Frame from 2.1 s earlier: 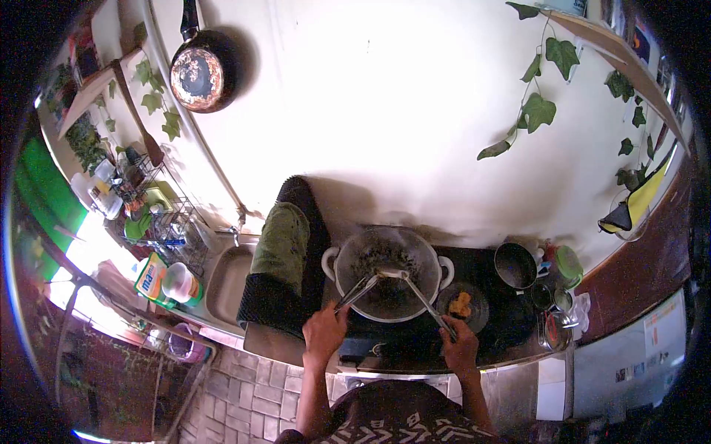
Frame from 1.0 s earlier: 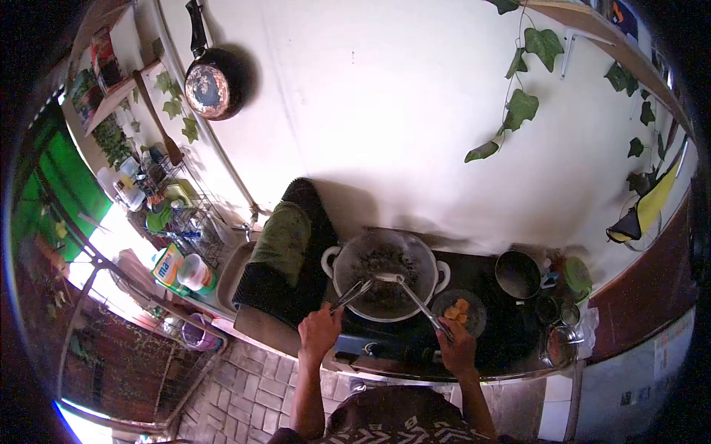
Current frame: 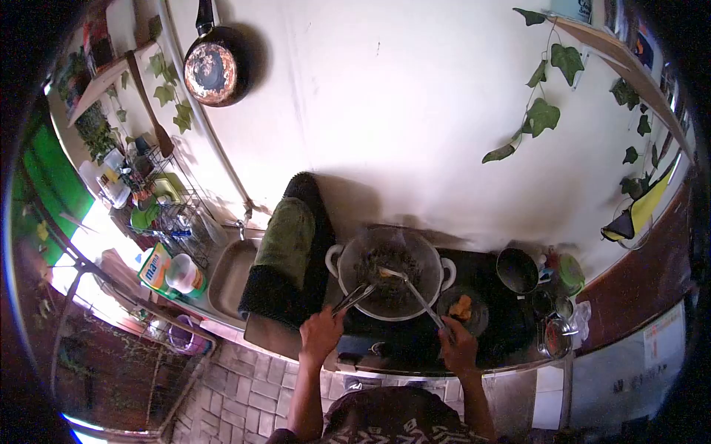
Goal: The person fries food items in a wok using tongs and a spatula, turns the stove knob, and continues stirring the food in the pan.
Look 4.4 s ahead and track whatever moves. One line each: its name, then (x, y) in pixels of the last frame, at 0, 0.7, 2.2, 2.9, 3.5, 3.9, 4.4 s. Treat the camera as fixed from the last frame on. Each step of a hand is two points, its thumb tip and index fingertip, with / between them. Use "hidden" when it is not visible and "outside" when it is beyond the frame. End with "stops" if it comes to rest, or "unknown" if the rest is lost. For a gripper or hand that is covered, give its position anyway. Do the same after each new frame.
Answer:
metal tongs: (354, 297) (354, 292) (367, 298) (375, 304) (359, 297) (353, 297) (348, 291)
left hand: (343, 311)/(330, 315) (343, 303)/(333, 305) (359, 308)/(343, 311) (367, 309)/(350, 313) (352, 302)/(336, 307) (346, 303)/(332, 305) (343, 295)/(330, 298)
right hand: (442, 332)/(446, 321) (425, 325)/(429, 314) (442, 322)/(439, 314) (447, 329)/(447, 316) (448, 326)/(450, 313) (440, 328)/(442, 316) (437, 321)/(440, 309)

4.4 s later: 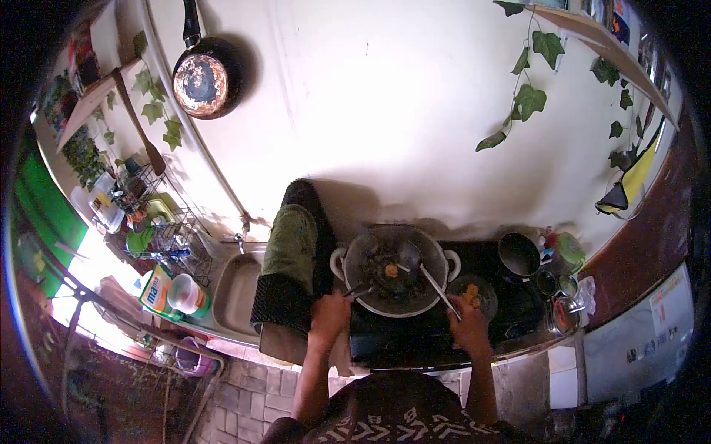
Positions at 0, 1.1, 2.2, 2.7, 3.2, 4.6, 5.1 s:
metal tongs: (357, 292) (365, 293) (379, 276) (380, 280) (386, 284) (387, 288) (379, 295)
metal spatula with dark handle: (434, 284) (432, 298) (440, 285) (458, 270) (458, 269) (453, 278) (440, 279)
left hand: (353, 297)/(340, 302) (356, 304)/(344, 311) (372, 286)/(356, 288) (372, 289)/(356, 291) (382, 292)/(367, 297) (383, 298)/(367, 305) (380, 300)/(365, 305)
right hand: (449, 311)/(450, 299) (452, 313)/(451, 304) (458, 301)/(458, 290) (466, 292)/(465, 281) (471, 290)/(468, 280) (468, 303)/(466, 288) (460, 306)/(457, 294)

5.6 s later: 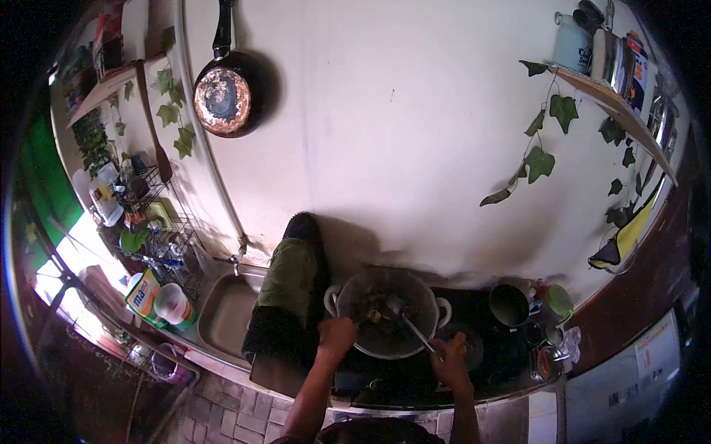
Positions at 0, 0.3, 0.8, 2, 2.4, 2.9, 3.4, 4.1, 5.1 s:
metal tongs: (359, 324) (365, 322) (363, 332) (375, 335) (375, 330) (368, 323) (367, 327) (362, 339) (388, 349)
metal spatula with dark handle: (414, 330) (429, 318) (417, 327) (431, 332) (428, 332) (430, 320) (426, 334) (443, 352) (445, 348)
piece of golden fried food: (374, 316) (389, 319) (386, 322) (386, 322) (385, 315) stops
left hand: (357, 328)/(345, 332) (359, 328)/(346, 331) (359, 335)/(346, 335) (370, 341)/(356, 346) (369, 338)/(355, 344) (363, 333)/(349, 338) (361, 338)/(347, 342) (355, 351)/(343, 356) (383, 364)/(369, 368)
right hand: (434, 355)/(433, 343) (444, 346)/(443, 334) (437, 354)/(435, 342) (450, 352)/(450, 342) (449, 355)/(447, 344) (447, 347)/(446, 335) (445, 369)/(444, 355) (466, 387)/(467, 374) (481, 365)/(482, 356)

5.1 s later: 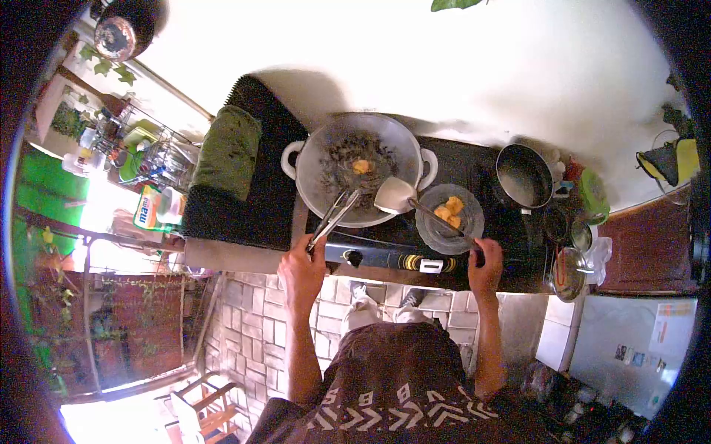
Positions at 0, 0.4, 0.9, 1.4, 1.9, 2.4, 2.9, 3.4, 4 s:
metal tongs: (334, 218) (339, 222) (342, 219) (347, 213) (335, 205) (326, 202) (313, 193) (306, 192) (305, 192)
metal spatula with dark handle: (434, 218) (436, 215) (437, 214) (437, 216) (437, 216) (437, 216) (432, 213) (438, 213) (438, 201)
left hand: (322, 237)/(313, 241) (328, 242)/(318, 245) (331, 239)/(321, 241) (337, 235)/(327, 236) (320, 228)/(316, 228) (311, 230)/(311, 227) (299, 225)/(297, 221) (292, 222)/(292, 217) (291, 224)/(291, 219)
right hand: (475, 251)/(478, 240) (480, 243)/(483, 231) (484, 249)/(487, 232) (435, 270)/(428, 261) (364, 258)/(356, 250) (373, 232)/(372, 224) (440, 241)/(445, 223) (451, 240)/(451, 218) (454, 230)/(458, 225)

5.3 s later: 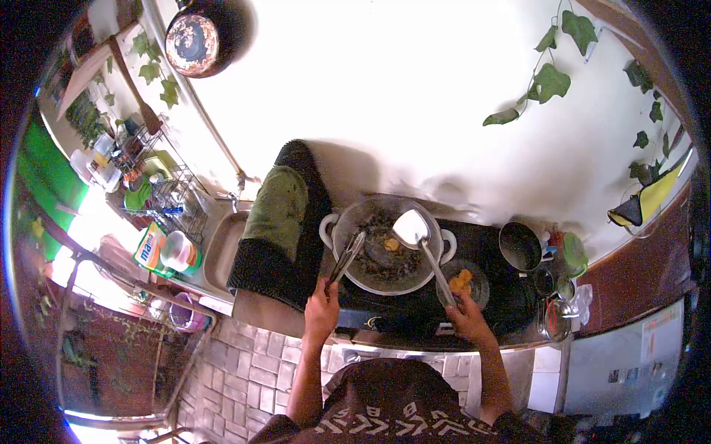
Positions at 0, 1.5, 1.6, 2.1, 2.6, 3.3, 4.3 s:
piece of golden fried food: (391, 244) (391, 244) (391, 244) (378, 243) stops
right hand: (446, 310)/(449, 294) (444, 302)/(443, 281) (449, 296)/(446, 276) (443, 295)/(440, 276) (441, 289)/(441, 270) (440, 288)/(439, 270) (439, 291)/(436, 272)

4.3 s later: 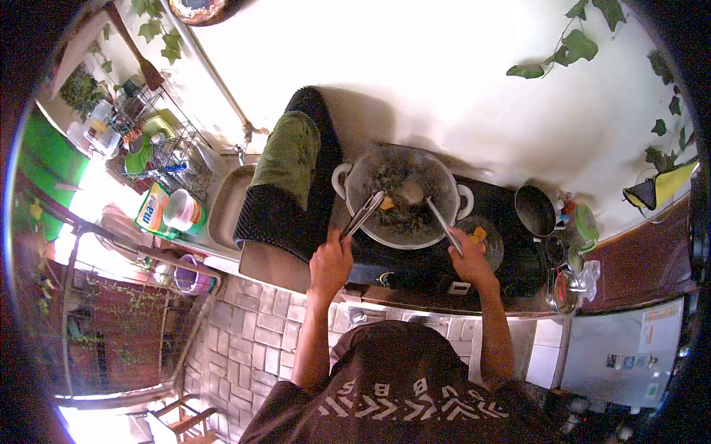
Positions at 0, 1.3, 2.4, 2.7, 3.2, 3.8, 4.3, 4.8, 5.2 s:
metal tongs: (362, 215) (382, 225) (386, 245) (391, 241) (396, 242) (387, 247) (387, 244) (387, 237) (387, 234)
metal spatula with dark handle: (441, 220) (445, 234) (454, 243) (465, 240) (467, 237) (467, 239) stops
left hand: (347, 237)/(340, 236) (366, 248)/(358, 247) (381, 274)/(378, 280) (390, 270)/(382, 277) (393, 268)/(385, 275) (383, 274)/(378, 280) (381, 269)/(373, 276) (373, 255)/(362, 259) (375, 248)/(363, 247)
right hand: (456, 248)/(453, 228) (457, 276)/(461, 256) (474, 276)/(476, 262) (489, 269)/(492, 259) (493, 262)/(497, 254) (492, 263)/(500, 250) (461, 291)/(461, 286) (387, 286)/(376, 299) (394, 281)/(386, 290)

